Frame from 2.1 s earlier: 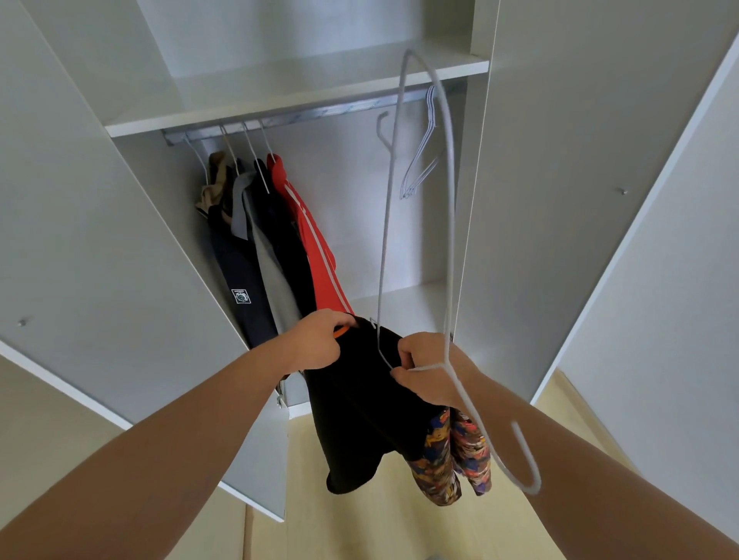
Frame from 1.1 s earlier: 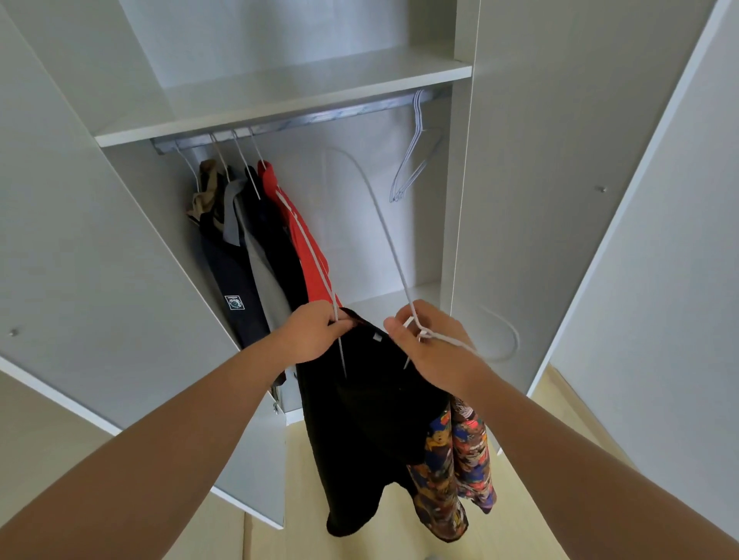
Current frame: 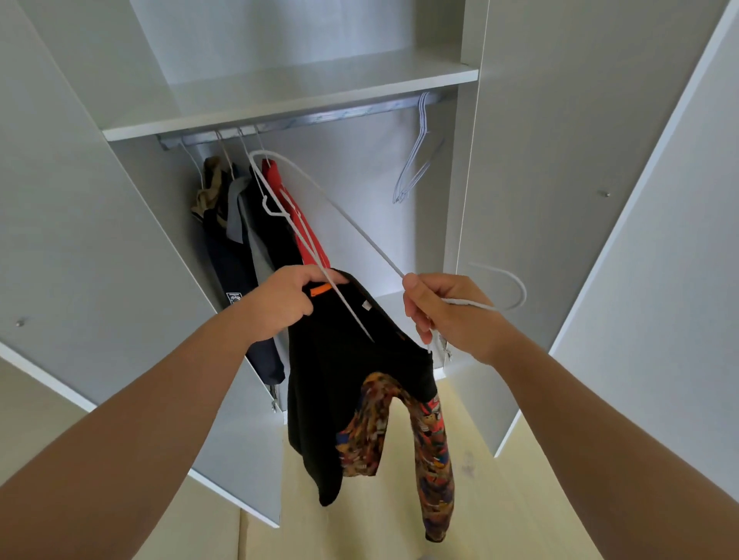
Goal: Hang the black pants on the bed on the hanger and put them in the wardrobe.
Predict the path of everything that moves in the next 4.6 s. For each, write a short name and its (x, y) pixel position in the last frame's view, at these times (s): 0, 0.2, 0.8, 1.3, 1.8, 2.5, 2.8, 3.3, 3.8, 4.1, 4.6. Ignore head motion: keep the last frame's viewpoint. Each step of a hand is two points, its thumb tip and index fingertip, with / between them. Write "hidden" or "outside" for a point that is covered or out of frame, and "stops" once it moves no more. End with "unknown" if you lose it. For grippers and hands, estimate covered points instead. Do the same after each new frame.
black garment with colorful patterned sleeve: (352, 369) (345, 362) (362, 375) (358, 377) (374, 383) (367, 390) (364, 382) (384, 360) (375, 397) (356, 391) (352, 355)
white wire hanger: (390, 283) (389, 300) (384, 308) (386, 325) (378, 309) (387, 267) (394, 270) (393, 259) (395, 284) (388, 282) (377, 254)
left hand: (297, 315)/(345, 281) (287, 303)/(335, 265) (260, 281)/(277, 275) (256, 286)/(275, 274) (331, 311)/(351, 319) (335, 270)/(334, 285) (331, 276)/(338, 282) (336, 257)/(329, 272) (339, 295)/(344, 304) (369, 287)/(345, 300) (347, 255)/(324, 277)
right hand: (405, 275)/(412, 317) (406, 293)/(414, 338) (401, 303)/(428, 344) (392, 316)/(423, 347) (376, 297)/(397, 326) (423, 285)/(413, 284) (416, 276)/(429, 295) (422, 260)/(423, 271) (422, 294)/(423, 303) (409, 286)/(398, 281) (420, 274)/(417, 278)

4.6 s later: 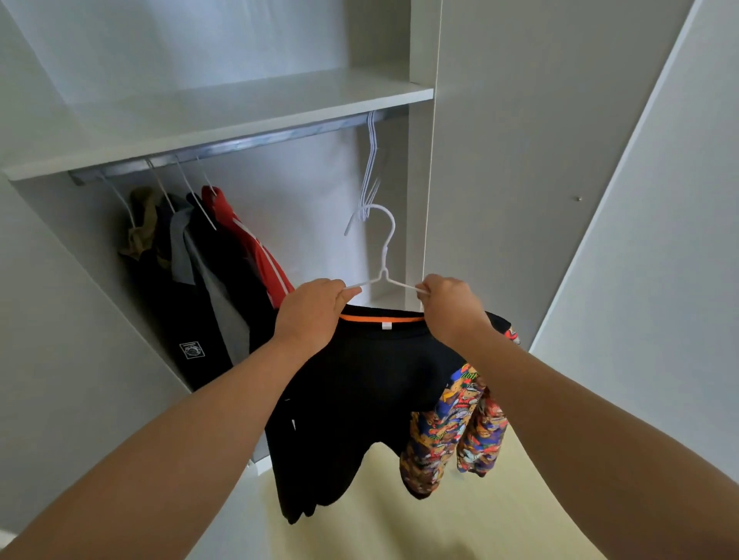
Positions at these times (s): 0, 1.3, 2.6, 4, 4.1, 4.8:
black garment with colorful patterned sleeve: (375, 393) (329, 246) (274, 249) (302, 246) stops
white wire hanger: (383, 279) (310, 192) (244, 189) stops
left hand: (357, 286)/(329, 313) (304, 179)/(311, 196) (235, 175)/(242, 184) (360, 195)/(362, 201) (359, 193)/(360, 199) (349, 186)/(354, 190)
right hand: (427, 294)/(424, 298) (354, 233)/(349, 232) (265, 214)/(265, 214) (380, 210)/(382, 226) (379, 209)/(381, 224) (373, 208)/(374, 224)

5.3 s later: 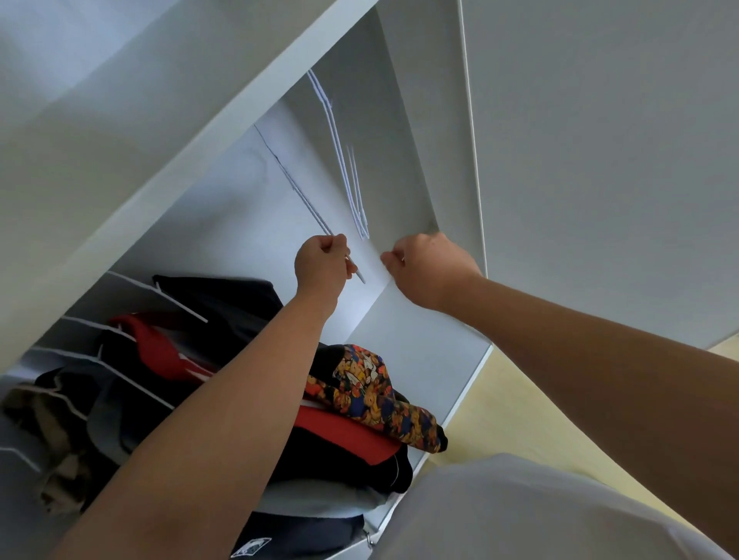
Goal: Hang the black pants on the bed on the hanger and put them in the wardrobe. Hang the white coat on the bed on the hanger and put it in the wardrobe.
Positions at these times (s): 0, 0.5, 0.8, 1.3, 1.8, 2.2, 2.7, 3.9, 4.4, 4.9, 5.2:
white wire hanger: (309, 208) (306, 217) (324, 247) (477, 341) outside hidden hidden hidden hidden hidden hidden
left hand: (337, 237)/(344, 247) (358, 229)/(361, 240) (368, 238)/(370, 250) (448, 328)/(456, 326) outside outside unknown
right hand: (389, 245)/(404, 274) (388, 261)/(392, 270) (436, 272)/(426, 281) (560, 327)/(553, 338) outside unknown

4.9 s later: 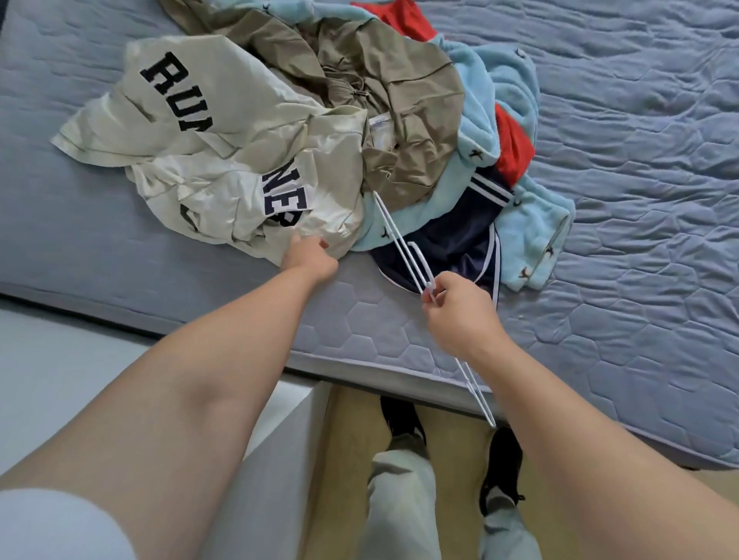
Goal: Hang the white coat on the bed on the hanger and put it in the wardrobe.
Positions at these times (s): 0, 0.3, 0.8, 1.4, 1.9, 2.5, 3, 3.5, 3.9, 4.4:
white wire hanger: (432, 306) (420, 286) (446, 278) (621, 358) outside hidden hidden hidden hidden hidden
white coat with black RUNNER lettering: (225, 150) (232, 147) (234, 154) (299, 208) (490, 355) (601, 367) (637, 324) (691, 300) (614, 404) (636, 383)
left hand: (326, 262)/(327, 248) (322, 252)/(317, 232) (307, 240)/(308, 224) (403, 259)/(390, 262) unknown
right hand: (438, 303)/(427, 304) (427, 286)/(418, 288) (452, 278)/(443, 281) (559, 358)/(601, 348) outside unknown

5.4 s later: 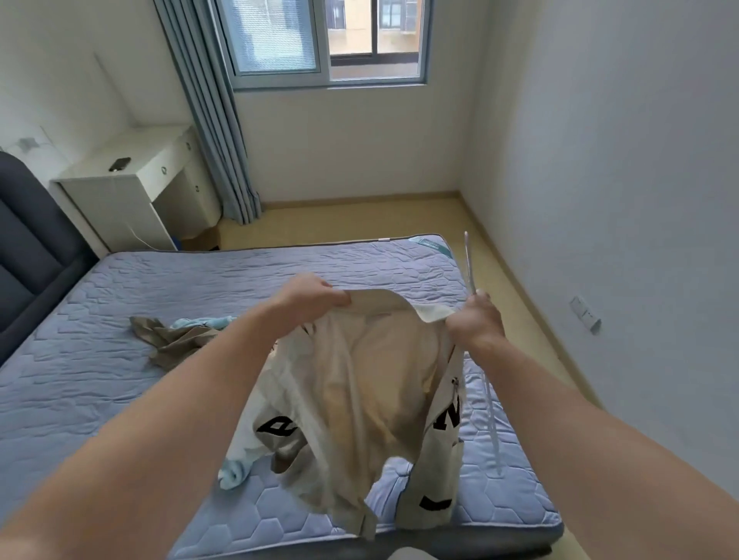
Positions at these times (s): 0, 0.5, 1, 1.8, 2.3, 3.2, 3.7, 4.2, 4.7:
white wire hanger: (477, 318) (432, 299) (416, 298) (337, 336) (345, 312) (362, 276) (367, 281) (353, 268) (350, 276)
white coat with black RUNNER lettering: (364, 398) (349, 381) (344, 382) (321, 379) (325, 382) (355, 345) (364, 372) (347, 350) (336, 359)
left hand: (347, 301)/(327, 303) (356, 269)/(349, 278) (323, 285)/(323, 293) (278, 315)/(294, 304) (251, 346)/(259, 322) (276, 257)/(279, 254) (349, 280)/(326, 261) (327, 255)/(313, 242) (329, 251)/(300, 271)
right hand: (457, 318)/(467, 304) (428, 252)/(421, 294) (433, 297)/(443, 305) (343, 301)/(326, 291) (366, 269)/(375, 286) (386, 234)/(392, 243) (381, 252)/(386, 260) (418, 283)/(421, 261) (453, 253)/(442, 248)

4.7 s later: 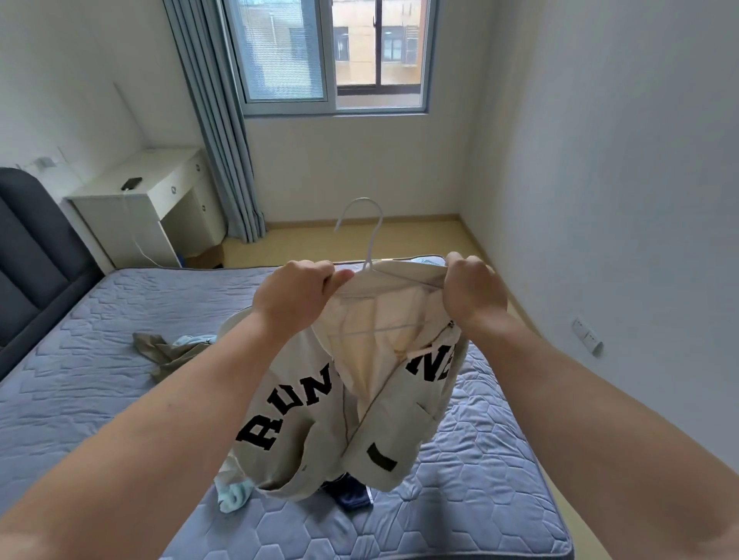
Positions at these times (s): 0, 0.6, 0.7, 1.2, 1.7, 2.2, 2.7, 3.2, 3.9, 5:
white wire hanger: (367, 294) (354, 313) (360, 318) (361, 288) (366, 275) (348, 263) (340, 266) (340, 279) (355, 290) (369, 301)
white coat with black RUNNER lettering: (352, 375) (353, 402) (361, 402) (362, 386) (353, 358) (350, 355) (344, 364) (350, 359) (353, 378) (369, 385)
left hand: (349, 271)/(319, 290) (335, 284)/(292, 303) (341, 288)/(301, 307) (345, 260)/(320, 285) (347, 253)/(324, 276) (329, 233)/(306, 258) (321, 232)/(297, 263) (323, 247)/(295, 276) (337, 252)/(308, 281) (297, 260)/(309, 262)
right hand: (465, 275)/(454, 269) (423, 315)/(445, 298) (435, 299)/(452, 286) (441, 281)/(440, 273) (417, 272)/(413, 251) (449, 307)/(475, 279) (451, 303)/(464, 297) (485, 281)/(473, 270) (417, 292)/(408, 277) (388, 275)/(397, 299)

